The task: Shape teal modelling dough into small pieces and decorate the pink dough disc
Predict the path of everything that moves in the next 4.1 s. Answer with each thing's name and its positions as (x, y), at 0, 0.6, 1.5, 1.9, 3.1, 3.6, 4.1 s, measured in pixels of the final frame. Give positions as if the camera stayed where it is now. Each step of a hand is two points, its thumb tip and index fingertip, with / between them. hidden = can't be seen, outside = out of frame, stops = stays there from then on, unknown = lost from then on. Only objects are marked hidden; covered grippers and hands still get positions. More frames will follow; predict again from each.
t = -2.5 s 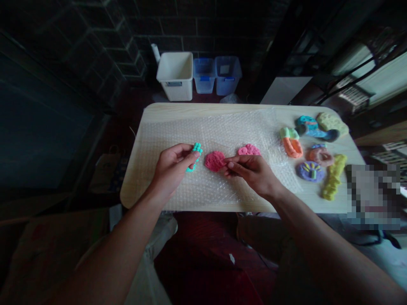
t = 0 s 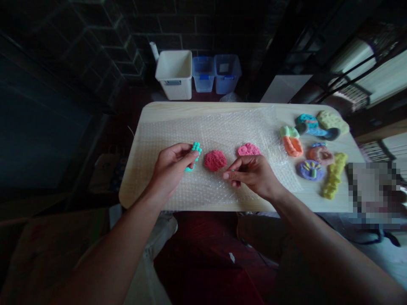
right hand: (221, 176)/(227, 176) (221, 177)/(229, 174) (227, 163)/(224, 166) (226, 169)/(232, 168) (228, 165)/(228, 165) (243, 152)/(236, 165) (235, 160)/(231, 158)

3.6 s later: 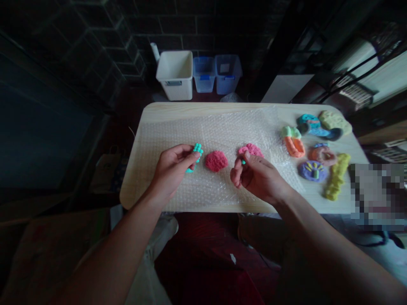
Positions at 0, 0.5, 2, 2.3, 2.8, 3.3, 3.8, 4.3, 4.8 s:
teal beaded dough strip: (195, 157) (197, 158) (217, 171) stops
small teal dough ball: (244, 162) hidden hidden (229, 168) (227, 169) (225, 169) (225, 168) (225, 168) hidden
left hand: (202, 154)/(199, 153) (204, 154)/(201, 155) (222, 172)/(220, 171) (226, 175)/(224, 174) (228, 176)/(225, 175) (229, 172)/(225, 175) (228, 173)/(226, 175) (227, 172)/(226, 175) (224, 168)/(226, 173)
right hand: (244, 153)/(238, 166) (236, 161)/(232, 158) (237, 159)/(234, 162) (230, 169)/(226, 164) (228, 170)/(225, 174) (225, 176)/(224, 176) (225, 174)/(225, 176) (227, 172)/(225, 176) (226, 176)/(224, 171)

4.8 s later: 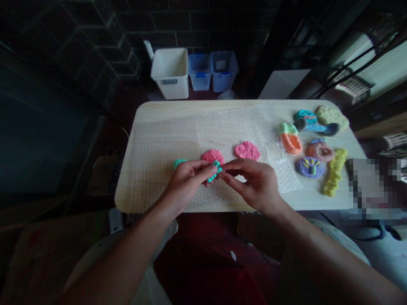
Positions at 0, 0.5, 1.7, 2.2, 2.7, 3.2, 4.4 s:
teal beaded dough strip: (215, 172) (215, 172) (225, 177) hidden hidden hidden hidden
teal dough lump: (180, 163) (180, 163) (186, 162) (210, 177) (210, 179) (210, 185) (210, 184)
left hand: (219, 167)/(221, 172) (221, 169)/(221, 173) (194, 164)/(192, 161) (214, 172)/(216, 180) (214, 180)/(219, 177) (212, 182)/(220, 180) (218, 188)/(219, 192)
right hand: (221, 176)/(219, 170) (223, 173)/(220, 168) (230, 166)/(228, 167) (218, 185)/(213, 177) (219, 189)/(210, 181) (218, 191)/(213, 187) (218, 194)/(218, 192)

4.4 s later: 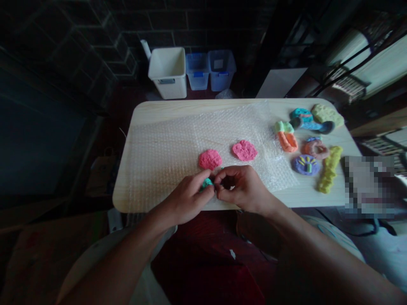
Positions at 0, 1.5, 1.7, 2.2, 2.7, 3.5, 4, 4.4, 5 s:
teal beaded dough strip: hidden (222, 175) (223, 174) (220, 176) (210, 167) stops
teal dough lump: (207, 183) (182, 165) stops
left hand: (215, 187)/(215, 191) (222, 182)/(221, 178) (223, 179)/(221, 174) (221, 179)/(220, 174) (216, 172)/(212, 167) stops
right hand: (215, 192)/(214, 190) (238, 147)/(237, 156) (238, 153)/(241, 157) (240, 151)/(245, 156) (225, 163)/(233, 162) (232, 151)/(232, 165) (226, 161)/(224, 164) (225, 171)/(228, 166) (225, 164)/(221, 159)

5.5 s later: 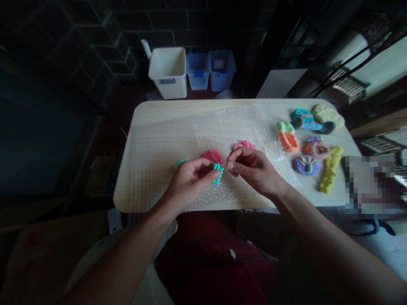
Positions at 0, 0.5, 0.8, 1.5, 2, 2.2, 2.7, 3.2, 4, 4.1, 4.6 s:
right hand: (227, 165)/(229, 164) (228, 160)/(233, 169) (229, 157)/(225, 159) (227, 161)/(222, 157) (224, 167)/(221, 167) (222, 168)/(221, 167) (224, 168)/(220, 159) (221, 172)/(220, 170) (229, 181)/(224, 166) stops

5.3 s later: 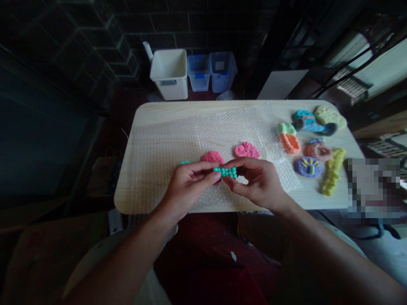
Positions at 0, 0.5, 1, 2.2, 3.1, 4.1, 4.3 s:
left hand: (223, 175)/(222, 164) (225, 177)/(221, 170) (223, 174)/(219, 170) (225, 185)/(224, 169) (226, 188)/(224, 168) (225, 180)/(224, 173) (226, 180)/(224, 173)
right hand: (225, 181)/(221, 170) (224, 185)/(220, 175) (221, 188)/(217, 166) (227, 189)/(224, 169) (230, 188)/(226, 170) (225, 183)/(224, 176) (226, 183)/(223, 178)

